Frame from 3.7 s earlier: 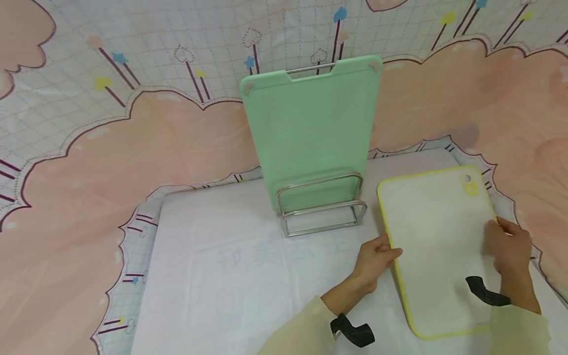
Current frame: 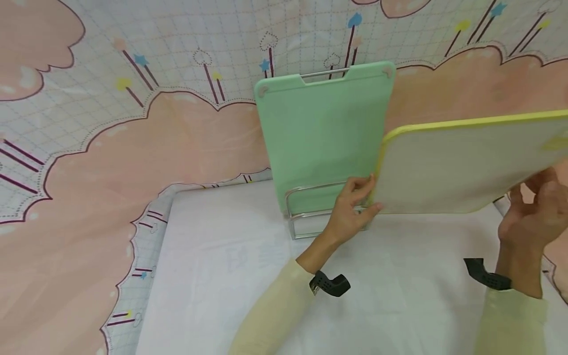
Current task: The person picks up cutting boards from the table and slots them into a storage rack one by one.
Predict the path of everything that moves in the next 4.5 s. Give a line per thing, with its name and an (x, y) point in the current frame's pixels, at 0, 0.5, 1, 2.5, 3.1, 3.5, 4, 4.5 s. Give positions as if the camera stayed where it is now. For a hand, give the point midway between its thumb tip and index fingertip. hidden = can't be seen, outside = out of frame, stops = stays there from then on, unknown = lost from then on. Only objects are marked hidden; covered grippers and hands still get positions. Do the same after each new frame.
white cutting board with yellow rim: (461, 166) (441, 161) (418, 160) (355, 161) (343, 163) (336, 166) (333, 166) hidden
left hand: (372, 191) (355, 190) (336, 186) (286, 185) (276, 187) (269, 187) (267, 187) unknown

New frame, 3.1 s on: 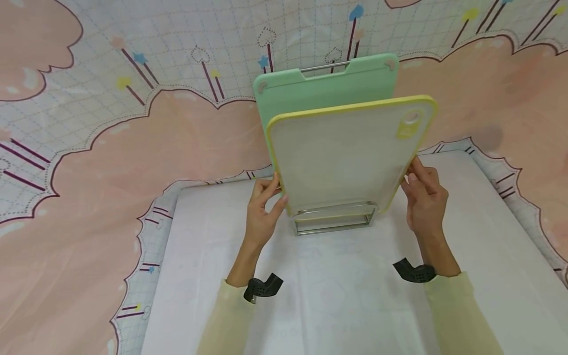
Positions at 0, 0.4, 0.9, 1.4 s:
right hand: (406, 164) (398, 165) (392, 165) unknown

